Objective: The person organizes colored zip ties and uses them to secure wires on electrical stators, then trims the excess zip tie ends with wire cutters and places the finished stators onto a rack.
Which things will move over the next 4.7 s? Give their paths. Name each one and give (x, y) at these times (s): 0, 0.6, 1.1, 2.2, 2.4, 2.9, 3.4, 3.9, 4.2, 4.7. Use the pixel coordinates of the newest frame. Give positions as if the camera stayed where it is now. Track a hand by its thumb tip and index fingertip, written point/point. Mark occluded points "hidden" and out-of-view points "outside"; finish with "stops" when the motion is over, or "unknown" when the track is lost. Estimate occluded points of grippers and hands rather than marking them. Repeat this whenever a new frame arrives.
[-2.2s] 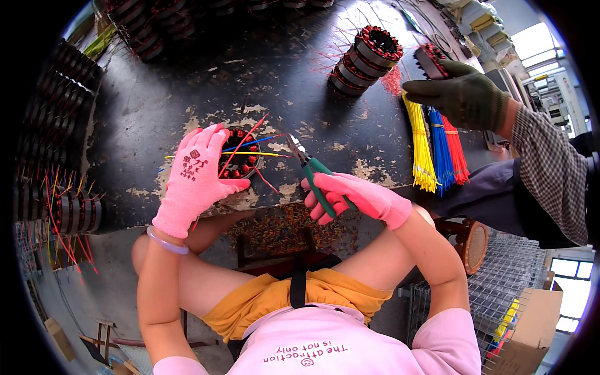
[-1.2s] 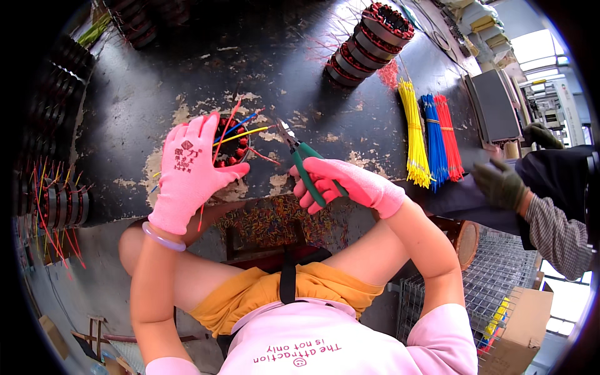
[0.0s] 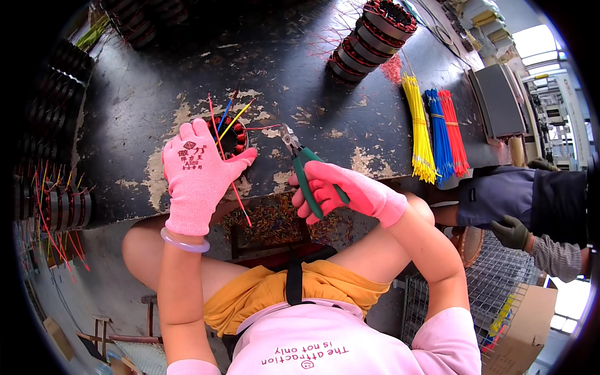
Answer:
green-handled wire cutters: (303, 157) (298, 148) (166, 87) (160, 92) stops
stator with colored leads: (224, 140) (227, 139) (132, 177) hidden (35, 208) (44, 196) hidden hidden hidden hidden
stator with red windings: (388, 22) (388, 22) (388, 22) (388, 22) (388, 22) (388, 22) (392, 23) (271, 143) (263, 140) (266, 145)
left hand: (248, 156)/(201, 132) (251, 155)/(205, 129) (145, 194)/(117, 155) unknown
right hand: (308, 163)/(291, 185) (299, 149)/(290, 174) (166, 108)/(188, 77) (317, 119)/(311, 87) (311, 146)/(297, 115) (328, 145)/(315, 118) (395, 44)/(398, 27) (264, 175)/(267, 157) (380, 145)/(393, 131) (425, 161)/(428, 164)

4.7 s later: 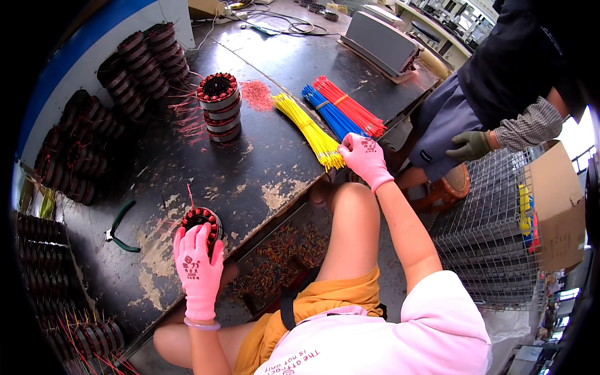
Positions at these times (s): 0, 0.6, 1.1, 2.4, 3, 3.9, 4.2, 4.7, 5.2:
stator with red windings: (202, 228) (199, 231) (191, 252) (202, 252) (202, 250) hidden hidden hidden hidden
yellow wire tie: hidden (339, 141) (169, 234) (193, 249) stops
left hand: (216, 245)/(204, 224) (217, 245)/(208, 225) (207, 258)/(192, 243) (208, 230)/(203, 218) (218, 232)/(213, 224) (224, 232)/(221, 227) stops
right hand: (339, 148)/(345, 148) (368, 156)/(372, 155) (231, 236)/(228, 229) (223, 219)/(223, 221) (227, 221)/(223, 216) (233, 225)/(236, 235) (229, 221)/(230, 218) (232, 224)/(237, 231) (253, 202)/(263, 208)

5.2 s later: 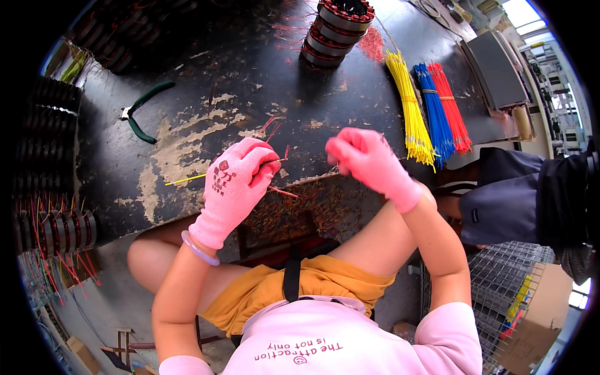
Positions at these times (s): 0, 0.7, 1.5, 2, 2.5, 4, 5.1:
stator with red windings: hidden hidden (246, 179) hidden hidden (235, 171) (243, 175)
left hand: (271, 167)/(270, 158) (271, 166)/(270, 159) (275, 169)/(275, 161) (272, 155)/(270, 138) (245, 157)/(246, 118) (251, 146)/(250, 133) (272, 174)/(255, 129)
right hand: (322, 147)/(326, 158) (291, 165)/(288, 157) (299, 164)/(306, 155) (292, 167)/(299, 159) (331, 313)/(372, 270) (435, 161)/(436, 157) (418, 165)/(430, 163)

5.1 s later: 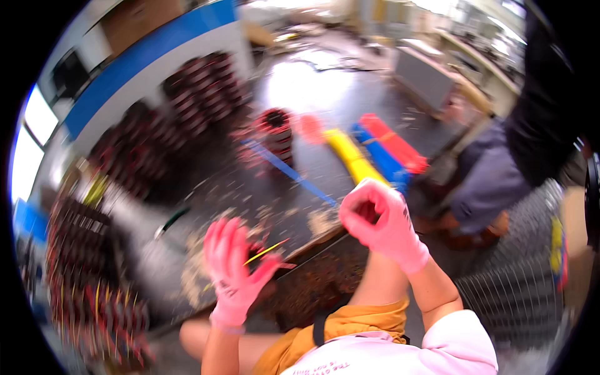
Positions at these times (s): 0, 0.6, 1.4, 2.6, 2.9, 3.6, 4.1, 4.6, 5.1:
blue wire tie: (292, 174) (238, 267) (229, 269) (235, 265) stops
left hand: (265, 257)/(242, 232) (255, 245)/(249, 233) (265, 253)/(262, 246) (273, 253)/(270, 246) stops
right hand: (349, 213)/(355, 207) (263, 242)/(265, 244) (276, 242)/(270, 237) (279, 248)/(280, 239) (278, 243)/(281, 242) (280, 239)/(284, 247) (283, 247)/(286, 244) (281, 246)/(283, 253) (289, 249)/(290, 243)

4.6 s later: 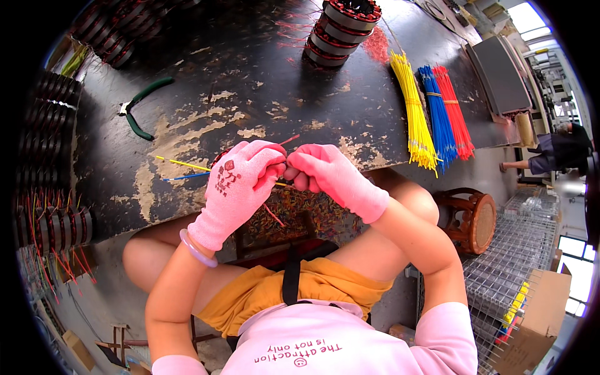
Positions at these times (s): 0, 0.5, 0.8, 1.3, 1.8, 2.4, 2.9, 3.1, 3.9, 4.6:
red wire tie: hidden hidden hidden hidden hidden (486, 131) (228, 171) (220, 172) (218, 171) (226, 169)
left hand: (273, 170)/(277, 161) (272, 170)/(276, 162) (268, 172)/(272, 157) (250, 166)/(253, 150) unknown
right hand: (289, 162)/(287, 173) (297, 169)/(303, 164) (284, 167)/(289, 163) (375, 134)/(375, 128) (459, 140)/(461, 144) (491, 172)/(489, 175) (281, 155)/(280, 151) (263, 149)/(261, 145) (285, 150)/(283, 146) (289, 163)/(284, 175)

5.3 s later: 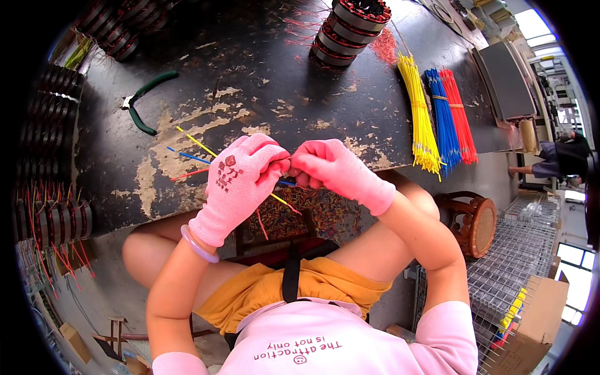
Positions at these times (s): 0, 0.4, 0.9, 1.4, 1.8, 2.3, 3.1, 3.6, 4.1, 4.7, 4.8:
green-handled wire cutters: (142, 101) (142, 101) (142, 101) (142, 101) (142, 101) (142, 101) (138, 100) (233, 84) (266, 169) (256, 155) (266, 144)
stator with red windings: hidden hidden hidden hidden hidden (240, 177) (257, 175) (194, 166) (186, 161) (189, 160) (192, 160)
yellow wire tie: (238, 170) (238, 170) (238, 170) (238, 170) (238, 170) (238, 170) (238, 170) (165, 169) (174, 161) stops
blue wire tie: (232, 169) (232, 169) (232, 169) (232, 169) (232, 169) (232, 169) (198, 165) (182, 164) (181, 156) (183, 155) (186, 158)
red wire tie: (230, 166) (231, 165) (232, 167) (230, 165) (230, 166) (225, 180) (199, 172) (184, 168) (189, 154) stops
left hand: (280, 165)/(281, 158) (279, 166)/(282, 159) (278, 168)/(280, 160) (273, 167)/(278, 158) (275, 166)/(279, 158) (241, 202)/(252, 142) (271, 200)/(254, 141) (213, 190)/(191, 131) (193, 190)/(192, 126) (196, 188)/(190, 126) (202, 188)/(188, 127)
right hand: (295, 166)/(292, 159) (296, 157)/(293, 160) (314, 157)/(312, 167) (290, 158)/(292, 168) (303, 164)/(314, 157) (287, 158)/(291, 157) (150, 131)/(171, 75) (264, 97)/(245, 105) (274, 180)/(272, 192) (261, 159)/(263, 175) (273, 152)/(269, 169)

